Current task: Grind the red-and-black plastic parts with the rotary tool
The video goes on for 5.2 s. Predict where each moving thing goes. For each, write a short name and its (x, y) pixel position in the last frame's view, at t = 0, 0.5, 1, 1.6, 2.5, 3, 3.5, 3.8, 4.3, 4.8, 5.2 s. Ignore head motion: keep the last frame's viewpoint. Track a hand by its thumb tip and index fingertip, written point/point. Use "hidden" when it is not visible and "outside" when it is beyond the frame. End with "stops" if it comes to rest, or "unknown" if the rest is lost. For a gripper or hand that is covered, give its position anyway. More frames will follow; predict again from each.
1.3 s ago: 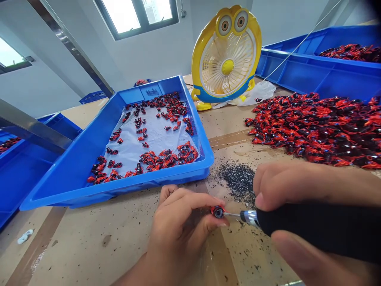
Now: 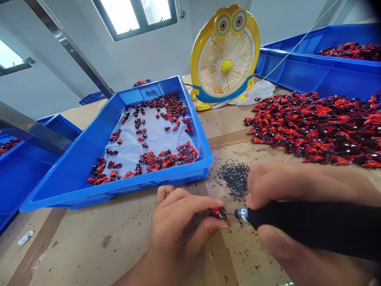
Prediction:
black rotary tool: (310, 226) (303, 222) (310, 228) (306, 227) (320, 233) (316, 237) (316, 240) (315, 241) (315, 244) (317, 247) (319, 244)
left hand: (227, 212)/(222, 206) (227, 209)/(223, 210) (228, 210)/(222, 208) (231, 216)/(220, 209) (224, 215)/(217, 205) (227, 219)/(217, 206) (223, 211)/(219, 208) (224, 212)/(219, 207) (221, 211)/(218, 208) (216, 211)/(219, 210) (217, 217)/(219, 212)
right hand: (241, 219)/(255, 212) (252, 207)/(261, 214) (241, 210)/(251, 207) (239, 217)/(254, 218) (274, 246)/(269, 216) (252, 243)/(257, 216) unknown

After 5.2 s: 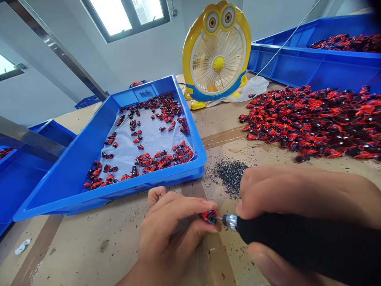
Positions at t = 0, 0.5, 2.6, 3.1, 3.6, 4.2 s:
black rotary tool: (304, 240) (314, 235) hidden (296, 227) (297, 224) (296, 210)
left hand: (211, 216)/(213, 212) (212, 216)/(209, 207) (222, 215)/(201, 211) (219, 209)/(208, 211) (214, 204)/(210, 208) (218, 206)/(213, 208)

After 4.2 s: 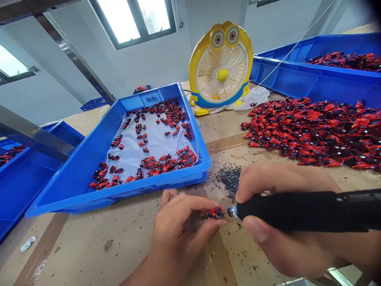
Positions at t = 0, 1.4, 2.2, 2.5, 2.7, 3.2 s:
black rotary tool: (295, 212) (291, 215) (343, 209) (333, 211) (326, 219) (309, 220)
red-and-black plastic part: (215, 212) (217, 213) (207, 208) (206, 210) (208, 211) (210, 212)
left hand: (222, 209)/(217, 211) (224, 214)/(221, 210) (209, 206)/(206, 203) (212, 206)/(206, 204) (218, 207)/(208, 205) (221, 213)/(211, 206)
right hand: (237, 211)/(244, 209) (231, 208)/(242, 212) (245, 212)/(257, 193) (226, 230)/(241, 184) (251, 221)/(261, 207) (240, 220)/(246, 209)

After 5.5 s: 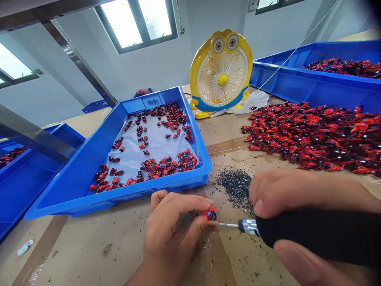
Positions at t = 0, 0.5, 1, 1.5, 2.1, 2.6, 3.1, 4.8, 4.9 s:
black rotary tool: (314, 233) (315, 235) (311, 233) (307, 235) (281, 210) (249, 198) (229, 190) (361, 206) hidden
left hand: (203, 205)/(208, 209) (218, 210)/(210, 208) (224, 218)/(214, 210) (223, 215)/(217, 210) (203, 210)/(209, 206) (282, 82)/(265, 90) (180, 136)/(175, 135) (201, 193)/(194, 174) (203, 194)/(201, 183)
right hand: (245, 249)/(257, 220) outside/(248, 213) (240, 282)/(251, 216) (250, 231)/(256, 221) (237, 219)/(241, 212) unknown

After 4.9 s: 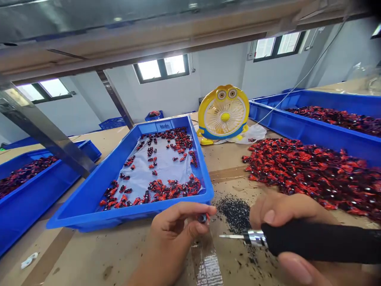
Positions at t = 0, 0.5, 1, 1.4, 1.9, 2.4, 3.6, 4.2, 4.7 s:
black rotary tool: (313, 241) (316, 251) (306, 252) (301, 256) (302, 259) (303, 265) (298, 259) (303, 260) (315, 261)
red-and-black plastic part: (203, 218) (216, 230) (217, 229) (218, 230) (217, 230) (220, 233) stops
left hand: (207, 219)/(206, 208) (218, 233)/(221, 219) (220, 232)/(225, 223) (222, 234)/(226, 224) (221, 234)/(225, 223) (223, 237)/(226, 228) (222, 236)/(226, 226) (227, 241)/(228, 230) (227, 243)/(229, 230)
right hand: (284, 250)/(271, 228) (281, 249)/(274, 230) (253, 247)/(259, 234) (253, 250)/(257, 237) (245, 251)/(256, 239) (244, 255)/(251, 241) (231, 265)/(243, 231) (253, 255)/(258, 242) (257, 253)/(264, 238)

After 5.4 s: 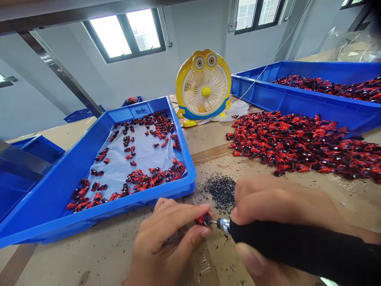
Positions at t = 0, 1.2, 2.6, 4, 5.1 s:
black rotary tool: (289, 244) (285, 244) hidden (284, 234) (295, 226)
red-and-black plastic part: (204, 218) (208, 226) (204, 221) stops
left hand: (209, 221)/(211, 210) (216, 227)/(217, 217) (210, 222)/(211, 214) stops

